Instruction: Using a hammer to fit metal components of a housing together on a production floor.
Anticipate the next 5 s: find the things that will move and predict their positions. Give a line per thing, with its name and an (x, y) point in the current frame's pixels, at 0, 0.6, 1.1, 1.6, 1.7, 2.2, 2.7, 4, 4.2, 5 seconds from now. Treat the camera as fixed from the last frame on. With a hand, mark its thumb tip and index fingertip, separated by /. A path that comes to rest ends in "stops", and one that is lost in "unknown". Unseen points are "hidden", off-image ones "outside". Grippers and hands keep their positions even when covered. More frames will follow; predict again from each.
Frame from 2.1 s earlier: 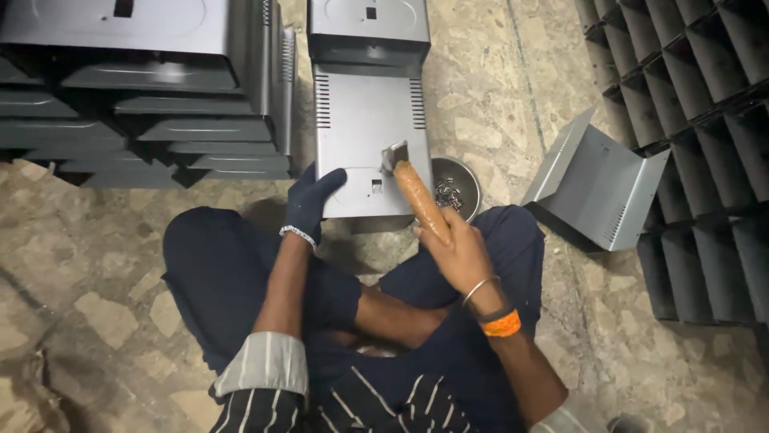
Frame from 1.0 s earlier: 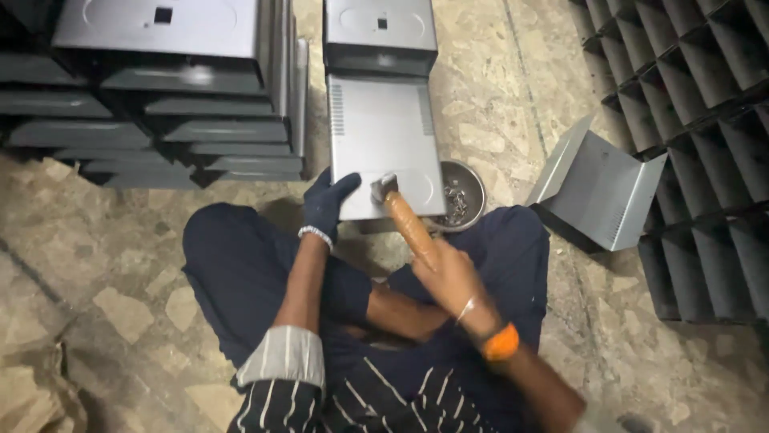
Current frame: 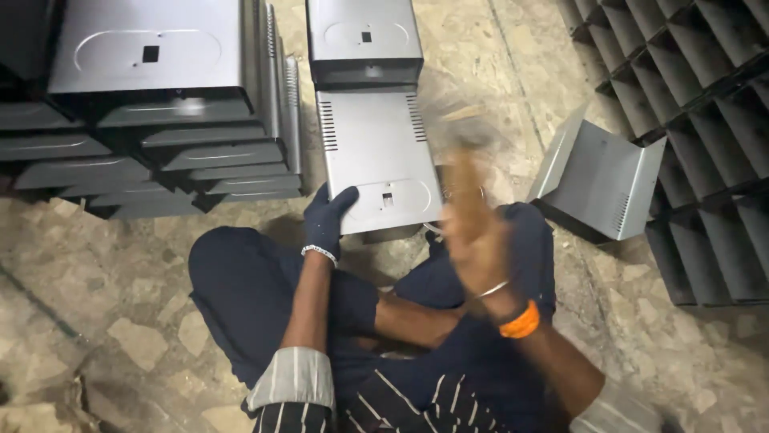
wooden-handled hammer: (466, 186) (416, 211) (484, 156) (490, 189) stops
grey vented metal housing cover: (379, 160) (377, 156) (373, 157) (377, 160) (389, 155) outside outside (359, 25) stops
left hand: (353, 191)/(345, 177) (350, 189)/(345, 175) (349, 191)/(342, 178) (347, 188)/(344, 176) (351, 186)/(345, 167) (343, 60)/(312, 37) (319, 36)/(286, 13) (351, 228)/(350, 207) stops
right hand: (446, 220)/(457, 202) (418, 234)/(431, 231) (480, 167)/(489, 155) (428, 183)/(424, 172) (448, 179)/(442, 166) outside outside (429, 216)/(428, 200) (429, 220)/(433, 201) (442, 191)/(442, 185)

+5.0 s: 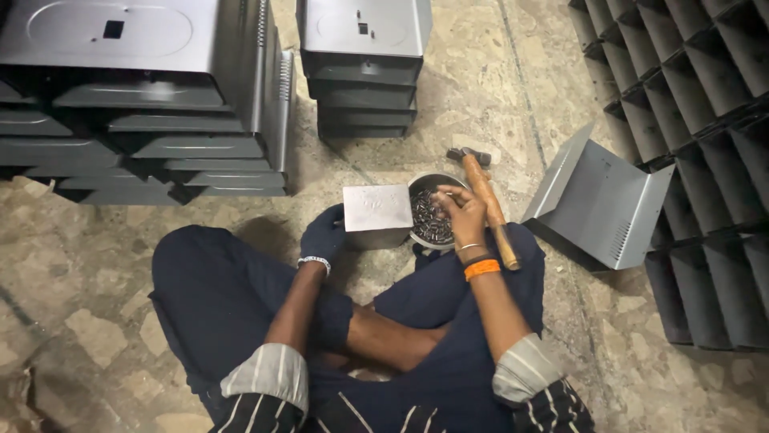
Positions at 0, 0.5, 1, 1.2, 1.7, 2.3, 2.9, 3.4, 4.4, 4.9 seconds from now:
grey vented metal housing cover: (600, 202) (600, 202) (600, 202) (600, 202) (600, 202) (600, 202) (600, 202) (600, 202) (570, 182) (459, 107)
small metal rivet: (437, 192) (375, 213) (375, 223) (368, 227) (368, 226) (368, 226) (368, 226) (368, 226) (368, 226) hidden
small metal rivet: hidden hidden hidden hidden (374, 212) (371, 194) (370, 183) (385, 184) (414, 187) hidden
left hand: (343, 224)/(344, 207) (344, 220)/(342, 208) (343, 223)/(342, 209) (345, 223)/(344, 209) (344, 223)/(343, 208) (345, 218)/(343, 207) (341, 217)/(340, 200) (360, 167)/(357, 150) (520, 184)/(553, 129) (424, 140)/(391, 116)
right hand: (438, 196)/(438, 190) (384, 212)/(376, 199) (372, 223)/(376, 216) (369, 228)/(365, 224) (378, 217)/(376, 207) (384, 196)/(380, 190) (377, 193)/(374, 170) (524, 194)/(530, 196) (677, 205)/(666, 191) (508, 188)/(529, 141)

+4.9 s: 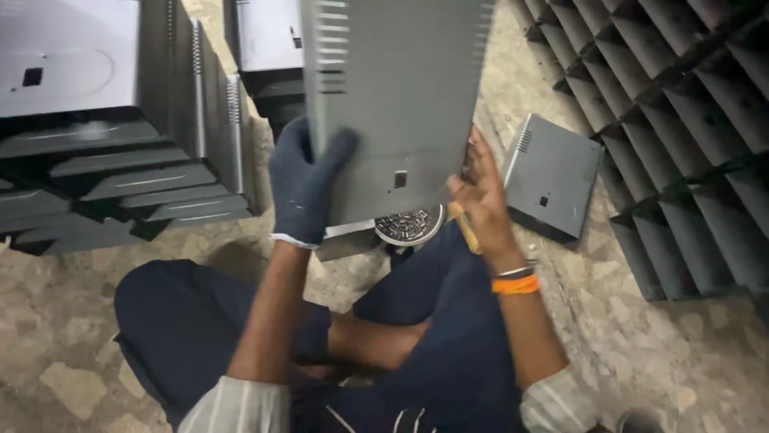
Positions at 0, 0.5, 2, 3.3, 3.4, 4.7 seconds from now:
grey vented metal housing cover: (396, 102) (317, 157) (320, 170) stops
left hand: (357, 139)/(325, 119) (281, 199)/(287, 183) (280, 212)/(282, 189) stops
right hand: (454, 178)/(470, 129) (376, 221)/(394, 175) (366, 236)/(388, 194) (371, 226)/(389, 192) (371, 225)/(389, 192) (374, 233)/(392, 199)

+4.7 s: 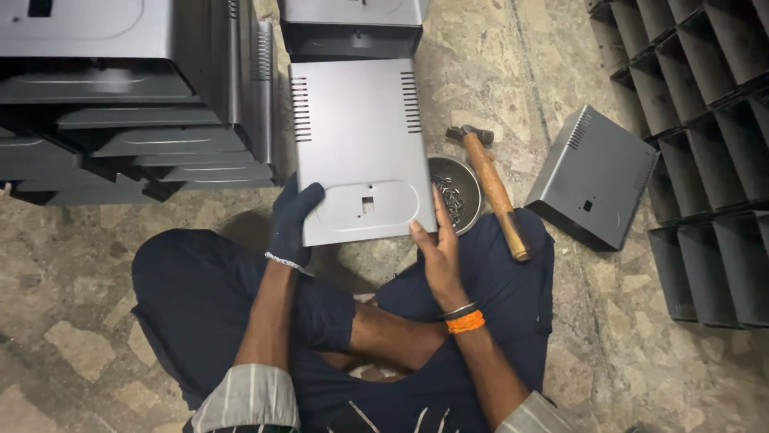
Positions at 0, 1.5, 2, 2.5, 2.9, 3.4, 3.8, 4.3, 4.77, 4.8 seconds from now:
wooden-handled hammer: (491, 188) (491, 188) (486, 183) (477, 226) (423, 238) (421, 238) (424, 239) (402, 271) (446, 238) (406, 250)
right hand: (413, 223)/(433, 187) (411, 215)/(432, 181) (476, 180)/(495, 156) (466, 241)/(471, 218) (414, 260)/(426, 248) (413, 261)/(424, 249) (416, 258)/(426, 252) (401, 295)/(414, 288) (418, 269)/(428, 256) (411, 271)/(423, 259)

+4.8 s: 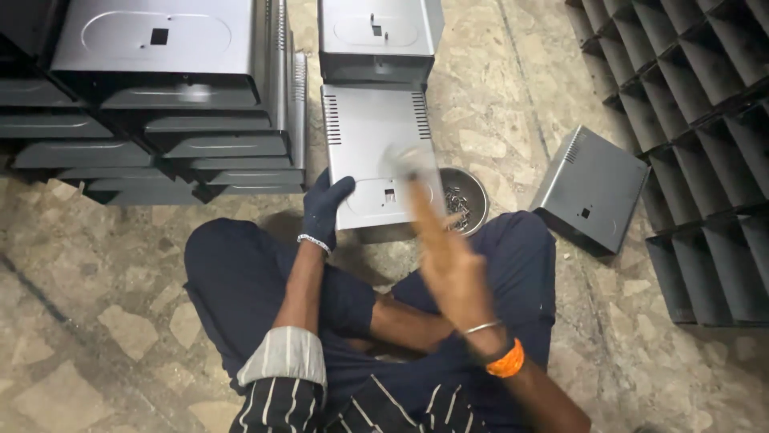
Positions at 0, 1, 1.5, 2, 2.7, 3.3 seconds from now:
wooden-handled hammer: (429, 223) (487, 194) (523, 174) (497, 193) (497, 190) hidden
grey vented metal housing cover: (381, 156) (383, 158) (385, 160) (385, 162) (403, 156) outside
left hand: (349, 181)/(346, 165) (350, 182)/(347, 165) (353, 184)/(351, 167) (351, 185)/(349, 169) (358, 185)/(349, 151) (339, 29)/outside
right hand: (430, 248)/(440, 240) (453, 215)/(459, 215) (472, 209)/(475, 210) (482, 190)/(489, 183) (441, 203)/(461, 179) (425, 25)/(431, 5)

